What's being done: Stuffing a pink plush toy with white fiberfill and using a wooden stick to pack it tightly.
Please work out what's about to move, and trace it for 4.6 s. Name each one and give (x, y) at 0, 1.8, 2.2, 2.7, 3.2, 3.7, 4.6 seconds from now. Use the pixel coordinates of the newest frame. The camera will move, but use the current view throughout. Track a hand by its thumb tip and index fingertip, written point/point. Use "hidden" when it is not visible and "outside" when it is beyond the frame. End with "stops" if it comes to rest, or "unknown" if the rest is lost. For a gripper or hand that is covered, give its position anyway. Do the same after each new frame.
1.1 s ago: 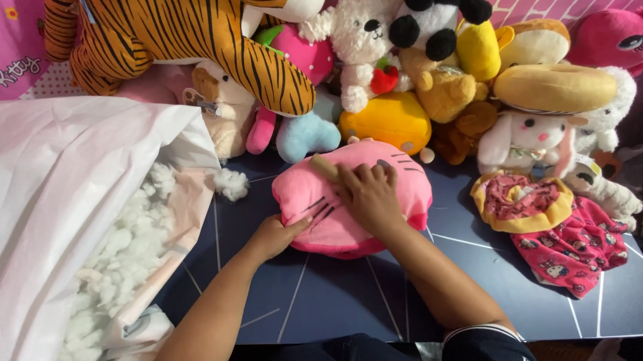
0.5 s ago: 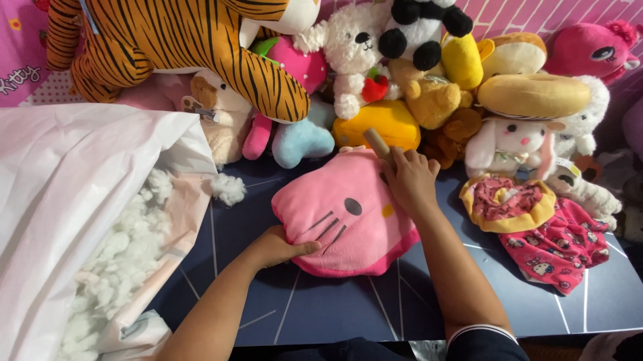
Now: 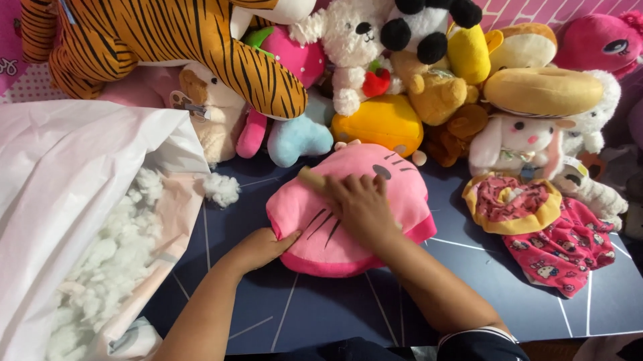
pink cat-face plush toy: (348, 211) (338, 197) (349, 199) (344, 200) (337, 197) (343, 198) (333, 201)
wooden stick: (321, 186) (346, 168) (411, 207) (373, 164) (377, 201) (411, 207) (372, 197)
left hand: (295, 238)/(288, 249) (292, 225)/(282, 202) (294, 230)/(284, 201) (294, 228)/(279, 199) (294, 225)/(282, 198) (294, 227)/(282, 194) (300, 232)/(286, 199)
right hand: (329, 204)/(329, 179) (339, 171)/(348, 166) (514, 220)/(528, 212) (368, 140)/(367, 157) (372, 155)/(368, 171) (433, 207)/(489, 209) (402, 158)/(397, 177)

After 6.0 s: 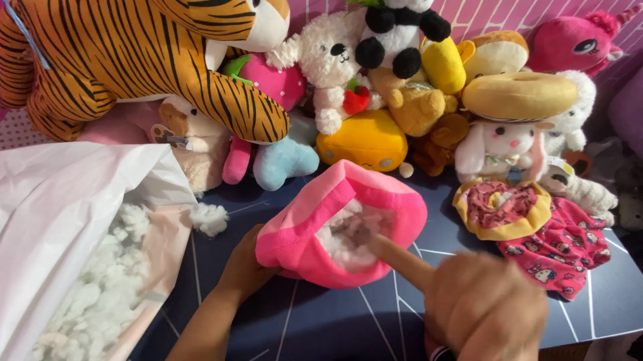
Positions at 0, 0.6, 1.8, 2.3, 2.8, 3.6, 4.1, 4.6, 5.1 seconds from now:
pink cat-face plush toy: (342, 225) (344, 231) (337, 234) (337, 230) (340, 240) (341, 231) (344, 239) (339, 235) (345, 240)
wooden stick: (414, 269) (404, 276) (371, 247) (358, 212) (382, 231) hidden hidden (438, 242) (418, 243)
left hand: (289, 261)/(279, 230) (287, 257)/(282, 230) (282, 254)/(284, 237) (286, 251)/(283, 242) (287, 260)/(279, 258) (289, 271)/(281, 259) (294, 272)/(284, 263) (290, 270)/(281, 266) (295, 275)/(285, 267)
right hand: (476, 300)/(448, 307) outside/(456, 331) (364, 243)/(371, 249) (354, 178)/(352, 198) (412, 224)/(421, 224) unknown

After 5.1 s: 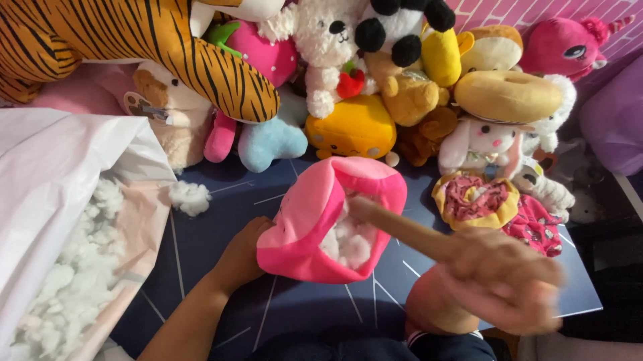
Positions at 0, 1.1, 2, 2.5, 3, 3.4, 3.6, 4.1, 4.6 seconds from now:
pink cat-face plush toy: (334, 221) (325, 215) (331, 225) (333, 224) (331, 224) (322, 213) (316, 207) (347, 228) (332, 238)
wooden stick: (417, 237) (349, 221) (376, 213) (380, 213) (397, 218) (481, 264) (346, 207) (329, 247) (353, 167)
left hand: (283, 251)/(273, 244) (281, 249)/(273, 246) (288, 248)/(278, 243) (289, 249)/(283, 241) (282, 240)/(280, 238) (274, 240)/(285, 251) (284, 244)/(289, 246) (316, 278)/(314, 285) (305, 276)/(310, 286)
right hand: (514, 268)/(479, 275) (330, 206)/(324, 208) (377, 197)/(369, 211) (386, 190)/(378, 202) (443, 218)/(422, 231) outside/(552, 295) (384, 251)/(386, 235) (353, 270)/(358, 231) (362, 184)/(367, 170)

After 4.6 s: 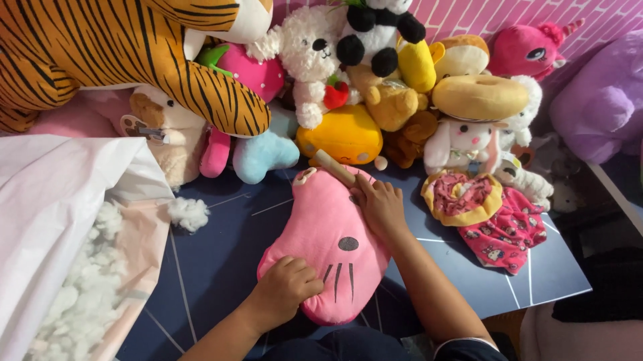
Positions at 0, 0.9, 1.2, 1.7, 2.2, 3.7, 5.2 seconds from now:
wooden stick: (344, 175) (354, 166) (299, 225) (348, 161) (309, 180) (285, 225) (334, 163)
left hand: (306, 282)/(312, 292) (307, 280)/(309, 291) (311, 286)/(313, 288) (304, 280)/(307, 289) (291, 274)/(305, 279) (297, 281)/(305, 283) (290, 272)/(301, 280)
right hand: (354, 191)/(358, 177) (365, 185)/(368, 169) (325, 237)/(316, 215) (363, 185)/(365, 165) (328, 194)/(323, 179) (314, 234)/(301, 212) (348, 178)/(346, 161)

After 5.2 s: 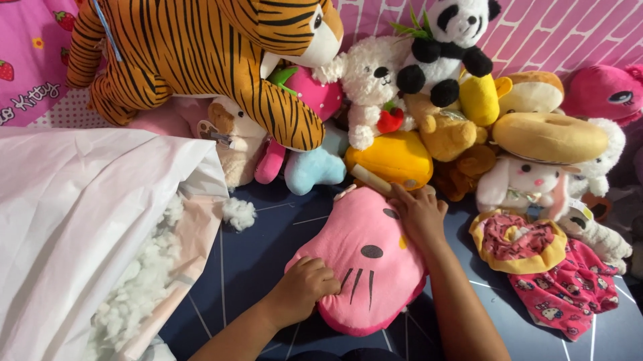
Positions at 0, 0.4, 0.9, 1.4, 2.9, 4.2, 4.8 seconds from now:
pink cat-face plush toy: (364, 261) (369, 258) (365, 256) (365, 261) (364, 231) (356, 243) (343, 251)
wooden stick: (380, 185) (328, 235) (357, 199) (352, 219) (331, 216) (413, 197) (384, 204)
left hand: (322, 284)/(332, 294) (331, 295)/(334, 296) (318, 285)/(328, 292) (329, 296)/(330, 297) (314, 249)/(320, 246) (356, 255)/(359, 219) (340, 275)/(331, 239)
right hand: (392, 201)/(392, 185) (365, 243)/(360, 220) (377, 209)/(372, 193) (383, 228)/(376, 209) (360, 232)/(347, 210) (423, 232)/(431, 207) (396, 223)/(397, 204)

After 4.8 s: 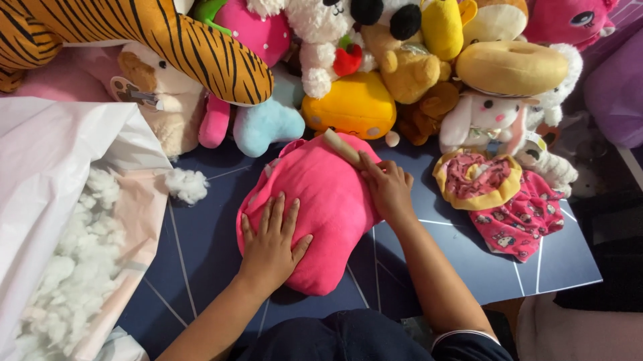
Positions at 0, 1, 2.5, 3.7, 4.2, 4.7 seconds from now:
pink cat-face plush toy: (311, 211) (318, 209) (328, 227) stops
wooden stick: (350, 155) (395, 133) (405, 138) (402, 135) (399, 133) (392, 136)
left hand: (310, 237)/(297, 201) (274, 237)/(277, 220) (264, 222)/(252, 201) (142, 186)/(110, 181) (280, 228)/(281, 208) (311, 225)/(313, 202)
right hand: (364, 174)/(363, 154) (395, 158)/(406, 132) (388, 167)/(394, 141) (381, 167)/(389, 141) (379, 168)/(384, 141) (380, 168)/(382, 145)

